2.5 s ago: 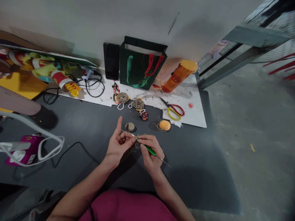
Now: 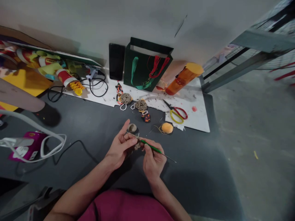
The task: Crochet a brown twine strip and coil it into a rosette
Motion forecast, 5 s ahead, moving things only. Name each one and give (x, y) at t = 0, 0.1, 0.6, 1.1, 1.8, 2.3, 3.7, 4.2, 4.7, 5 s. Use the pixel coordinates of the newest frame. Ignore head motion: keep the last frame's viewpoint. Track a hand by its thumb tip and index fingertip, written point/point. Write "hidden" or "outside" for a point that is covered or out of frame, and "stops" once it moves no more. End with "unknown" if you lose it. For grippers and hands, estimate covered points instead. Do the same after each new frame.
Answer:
green-handled crochet hook: (153, 148) (153, 145) (158, 146) (156, 149) (151, 144) (150, 146) (149, 147) (148, 144) (155, 144) (158, 145)
crocheted brown twine strip: (137, 146) (137, 146) (136, 145) (136, 146) (134, 146) (134, 146) (130, 143) (132, 144) stops
left hand: (137, 139)/(129, 121) (137, 139)/(129, 121) (137, 139)/(130, 121) (138, 140)/(127, 120) (136, 139)/(122, 117) (135, 138)/(122, 117) (126, 131)/(120, 118) (129, 130)/(123, 120) (130, 131)/(129, 122) (135, 140)/(131, 121)
right hand: (145, 144)/(144, 142) (146, 143)/(145, 141) (152, 144)/(149, 142) (149, 146)/(147, 144) (146, 142)/(146, 141) (145, 143)/(143, 143) (142, 145)/(142, 141) (144, 142)/(144, 139) (150, 145)/(147, 141) (152, 145)/(150, 141)

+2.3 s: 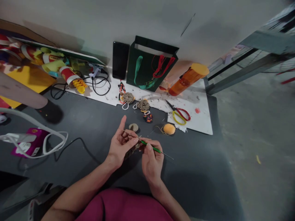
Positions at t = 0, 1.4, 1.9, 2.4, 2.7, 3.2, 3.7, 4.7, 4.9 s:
green-handled crochet hook: (152, 147) (151, 147) (150, 144) (156, 145) (160, 146) (161, 144) (161, 143) (157, 139) (157, 139)
left hand: (137, 138)/(124, 117) (128, 130)/(122, 117) (131, 130)/(125, 119) (132, 131)/(131, 121) (137, 140)/(133, 120) (138, 139)/(130, 118) (136, 138)/(134, 123) (138, 140)/(139, 126) (138, 139)/(139, 126)
right hand: (147, 144)/(145, 144) (144, 145)/(144, 141) (146, 142)/(146, 140) (152, 145)/(149, 141) (154, 146)/(152, 142) (156, 143)/(154, 142) (157, 141)/(154, 141) (155, 138)/(151, 137) (155, 137)/(152, 136)

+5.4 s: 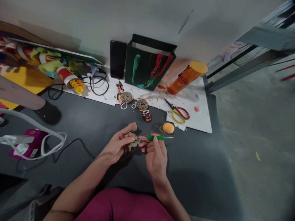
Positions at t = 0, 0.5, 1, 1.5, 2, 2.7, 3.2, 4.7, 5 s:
green-handled crochet hook: (156, 138) (157, 138) (157, 140) (158, 141) (160, 142) stops
right hand: (153, 137)/(151, 136) (154, 137)/(152, 136) (154, 138)/(152, 137) (155, 139)/(153, 138) (156, 141)/(154, 139) stops

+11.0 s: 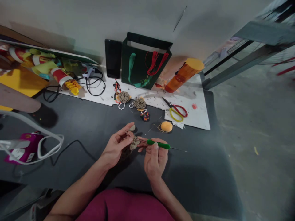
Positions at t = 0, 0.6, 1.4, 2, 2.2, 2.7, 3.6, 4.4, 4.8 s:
green-handled crochet hook: (158, 144) (158, 144) (159, 145) (158, 151) (158, 152) (157, 144) (154, 138) (158, 142) (158, 143)
right hand: (154, 143)/(153, 142) (153, 143)/(152, 141) (154, 145)/(153, 143) (151, 149)/(150, 146) (151, 149)/(150, 146) (153, 144)/(151, 142) (151, 137)/(149, 136) (154, 141)/(152, 140) (154, 143)/(152, 140)

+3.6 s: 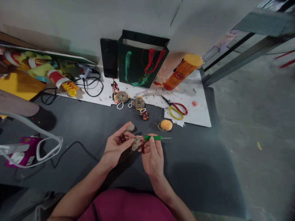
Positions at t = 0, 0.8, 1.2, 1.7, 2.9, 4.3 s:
green-handled crochet hook: (153, 138) (157, 142) (157, 143) (157, 144) (154, 146) (151, 146)
right hand: (151, 137)/(148, 136) (153, 141)/(151, 139) (153, 143)/(151, 140) (153, 143)/(151, 141) (151, 146)/(148, 145) (142, 144)/(143, 144)

